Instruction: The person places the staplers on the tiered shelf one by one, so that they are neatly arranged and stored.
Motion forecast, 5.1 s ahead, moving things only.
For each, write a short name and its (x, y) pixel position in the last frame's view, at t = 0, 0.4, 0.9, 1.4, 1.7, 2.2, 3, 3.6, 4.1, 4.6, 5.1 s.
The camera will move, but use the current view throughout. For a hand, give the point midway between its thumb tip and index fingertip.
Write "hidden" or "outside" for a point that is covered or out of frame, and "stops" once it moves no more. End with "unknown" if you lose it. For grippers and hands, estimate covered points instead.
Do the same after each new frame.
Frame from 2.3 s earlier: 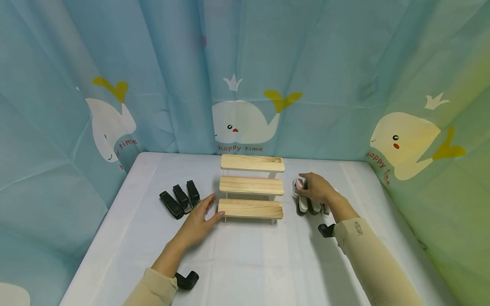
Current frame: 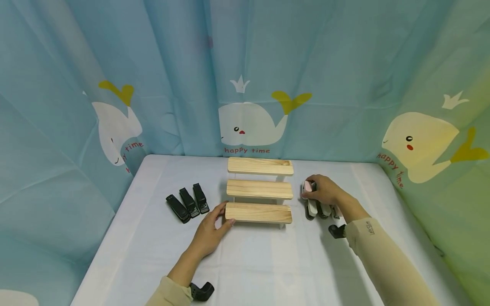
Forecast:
small pink stapler: (307, 187) (307, 186) (307, 183) (308, 177) (307, 172) (303, 165) (293, 160) (280, 158) (269, 157) (258, 157) (251, 157)
right hand: (313, 188) (313, 186) (313, 183) (313, 176) (313, 170) (310, 162) (299, 158) (285, 158) (273, 158) (262, 159) (253, 161)

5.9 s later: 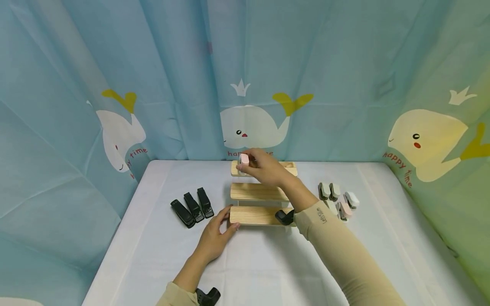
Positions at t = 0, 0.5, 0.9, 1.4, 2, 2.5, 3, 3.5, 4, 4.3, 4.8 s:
right hand: (248, 161) (244, 163) (243, 162) (243, 160) (247, 158) (258, 159) (273, 157) (292, 155) (305, 156) (312, 158) (321, 166)

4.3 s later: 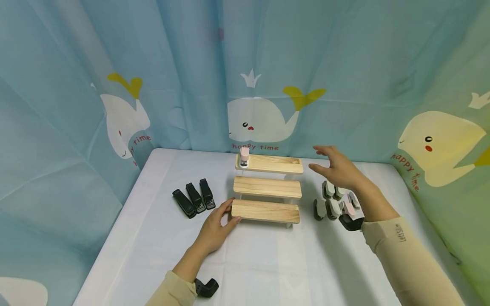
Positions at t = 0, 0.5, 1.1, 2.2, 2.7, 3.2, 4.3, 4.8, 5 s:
small grey-green stapler: (328, 189) (328, 189) (328, 189) (328, 189) (328, 187) (328, 185) (324, 174) (323, 166) (321, 163)
right hand: (320, 156) (328, 164) (333, 176) (335, 187) (334, 187) (335, 183) (328, 170) (327, 163) (324, 160)

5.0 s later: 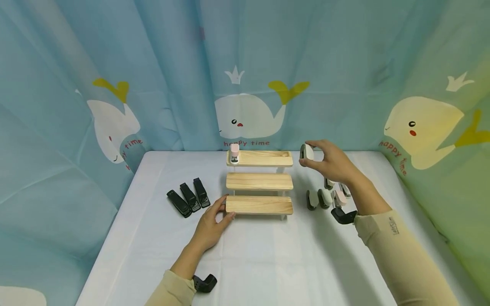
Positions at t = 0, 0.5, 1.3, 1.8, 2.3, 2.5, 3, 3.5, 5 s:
small grey-green stapler: (306, 154) (298, 150) (277, 148) (268, 148) (260, 149) (257, 150) (253, 151) stops
right hand: (312, 152) (304, 149) (282, 147) (273, 148) (265, 149) (261, 149) (257, 151) (255, 151) (269, 155)

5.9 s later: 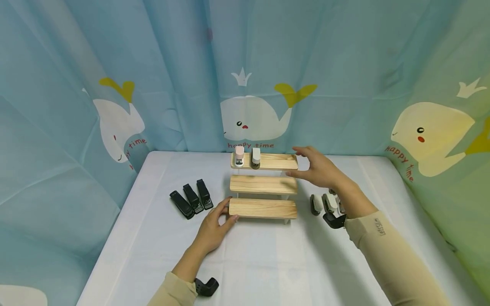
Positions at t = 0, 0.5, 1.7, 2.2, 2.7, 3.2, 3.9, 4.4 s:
small grey-green stapler: (332, 191) (332, 191) (332, 191) (332, 191) (332, 191) (331, 182) stops
right hand: (299, 160) (311, 162) (338, 174) (344, 180) (345, 183) (342, 183) (342, 181) (341, 178)

